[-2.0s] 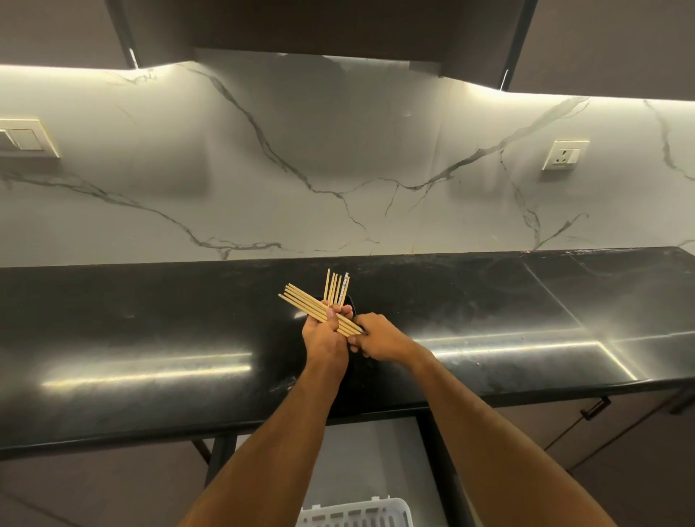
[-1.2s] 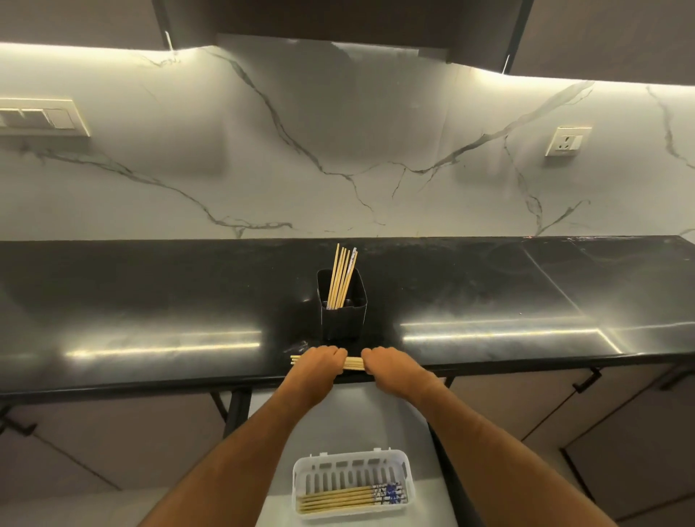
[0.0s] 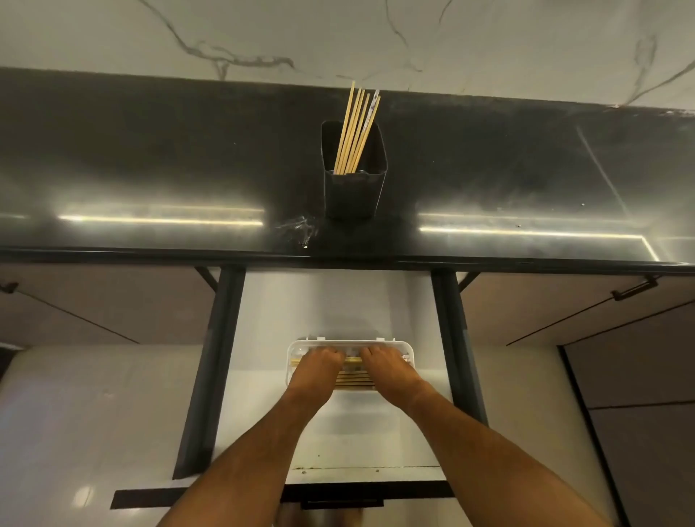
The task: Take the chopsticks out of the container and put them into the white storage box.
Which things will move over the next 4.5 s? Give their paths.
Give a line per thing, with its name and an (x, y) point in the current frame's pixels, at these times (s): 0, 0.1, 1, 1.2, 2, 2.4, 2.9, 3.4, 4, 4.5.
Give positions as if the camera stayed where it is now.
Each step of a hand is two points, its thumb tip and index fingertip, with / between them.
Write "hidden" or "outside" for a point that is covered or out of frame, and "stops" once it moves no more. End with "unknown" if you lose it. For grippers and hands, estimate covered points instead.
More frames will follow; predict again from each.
left hand: (336, 365)/(344, 357) (336, 367)/(344, 358) (325, 355)/(333, 353) (326, 352)/(334, 352) (337, 364)/(333, 346) (329, 277)/(326, 241) (343, 164)/(337, 121) (358, 126)/(351, 114) (351, 100)/(350, 113) (347, 94)/(348, 107)
right hand: (372, 374)/(363, 355) (372, 374)/(363, 356) (370, 367)/(369, 356) (369, 364)/(369, 357) (367, 360)/(373, 342) (379, 286)/(397, 249) (383, 174)/(405, 131) (376, 109)/(385, 92) (365, 112)/(369, 103) (371, 103)/(376, 90)

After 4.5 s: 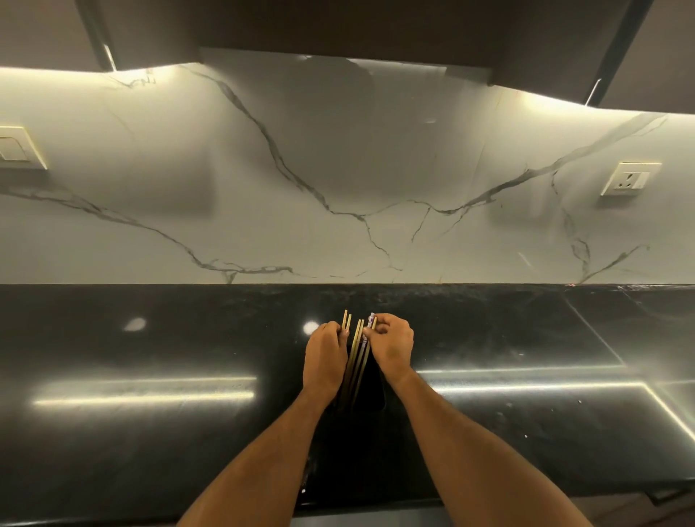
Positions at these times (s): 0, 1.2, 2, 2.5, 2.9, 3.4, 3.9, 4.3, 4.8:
bunch of wooden chopsticks: (354, 354) (353, 387) (357, 408) (349, 418) (344, 390) (339, 369) (338, 362) (334, 364) (330, 364)
single wooden chopstick: hidden hidden (374, 384) (400, 366) (380, 283) (346, 353) hidden hidden hidden
left hand: (342, 330)/(344, 342) (351, 319)/(358, 309) (375, 402)/(384, 408) (367, 424)/(376, 430) (347, 374)/(359, 372) (337, 357)/(349, 348) (336, 355)/(345, 347) (340, 367)/(347, 359) (347, 382)/(355, 375)
right hand: (364, 332)/(367, 322) (356, 330)/(367, 308) (380, 357)/(384, 347) (432, 309)/(435, 302) (439, 313)/(437, 305) (400, 406)/(381, 389) (415, 395)/(370, 419) (392, 384)/(371, 404) (368, 417)/(369, 435)

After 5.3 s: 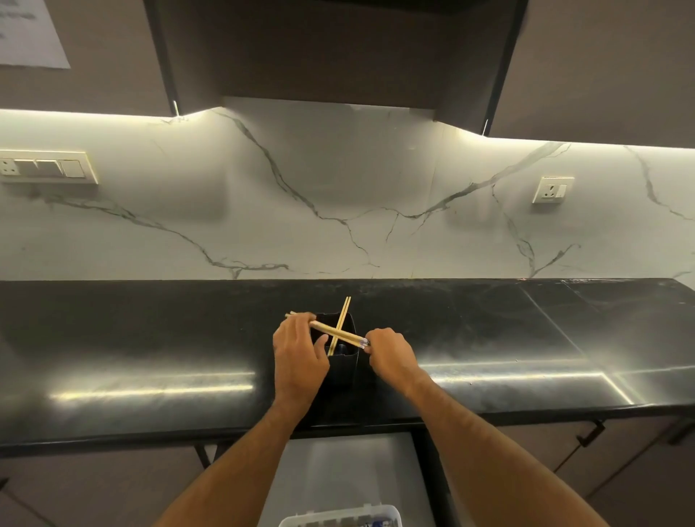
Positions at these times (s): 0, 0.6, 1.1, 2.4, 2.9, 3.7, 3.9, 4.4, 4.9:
bunch of wooden chopsticks: (330, 330) (339, 376) (340, 460) outside outside hidden hidden hidden hidden
left hand: (326, 340)/(319, 322) (326, 389)/(327, 382) (320, 472)/(326, 459) outside/(320, 525) outside/(324, 514) (325, 419)/(320, 394) (325, 367)/(320, 345) (338, 324)/(334, 320) (342, 321)/(336, 325)
right hand: (368, 348)/(367, 353) (361, 387)/(356, 378) (363, 463)/(360, 462) outside outside/(355, 525) (354, 419)/(360, 392) (352, 369)/(359, 347) (357, 322)/(357, 302) (350, 306)/(361, 292)

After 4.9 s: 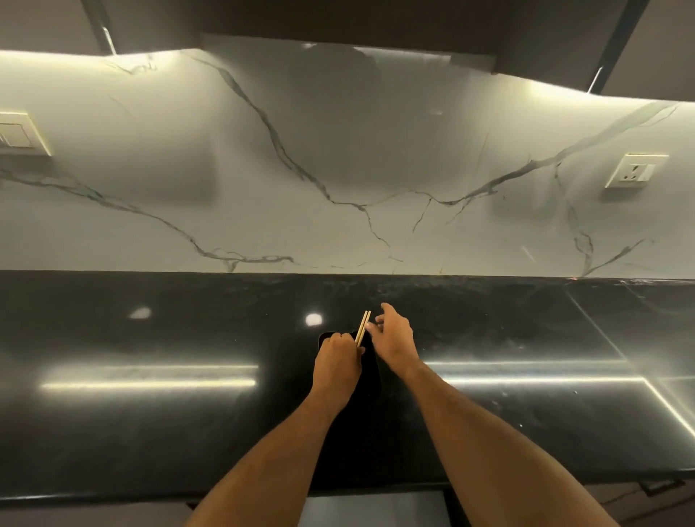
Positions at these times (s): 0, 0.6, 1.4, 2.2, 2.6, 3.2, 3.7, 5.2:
pair of wooden chopsticks: (361, 331) (360, 329) (332, 318) (345, 442) outside outside outside hidden
left hand: (360, 346)/(352, 349) (361, 339)/(360, 345) (318, 346)/(314, 359) (300, 483)/(306, 472) outside outside outside outside
right hand: (370, 325)/(383, 305) (358, 309)/(362, 300) (363, 358)/(359, 372) (369, 483)/(363, 480) outside outside outside outside

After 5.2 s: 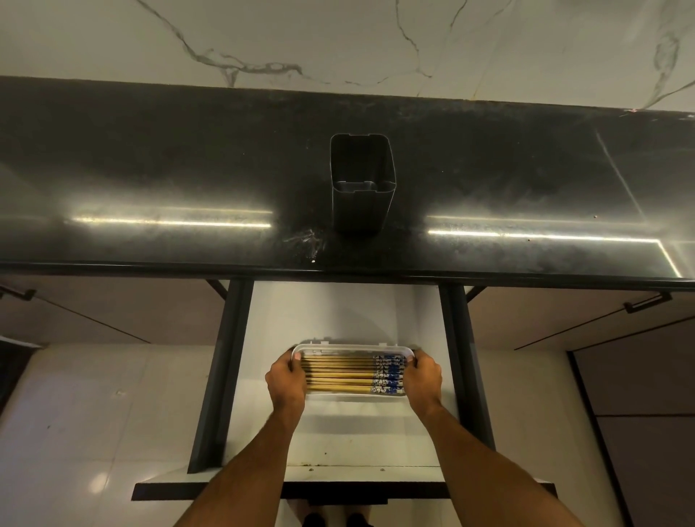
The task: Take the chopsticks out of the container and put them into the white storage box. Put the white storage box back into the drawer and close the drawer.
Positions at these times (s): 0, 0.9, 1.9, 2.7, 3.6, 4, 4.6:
kitchen drawer with black handle: (345, 385) (345, 385) (345, 385) (349, 379) (349, 316) (347, 298) (349, 290)
left hand: (298, 353)/(299, 351) (311, 364)/(296, 347) outside/(324, 516) (320, 503)/(329, 479) (334, 392)/(333, 368) (334, 345)/(336, 327) (330, 309)/(332, 300)
right hand: (408, 354)/(405, 356) (395, 359)/(413, 336) outside/(374, 506) (375, 505)/(366, 479) (368, 402)/(370, 396) (363, 337)/(364, 337) (368, 317)/(366, 301)

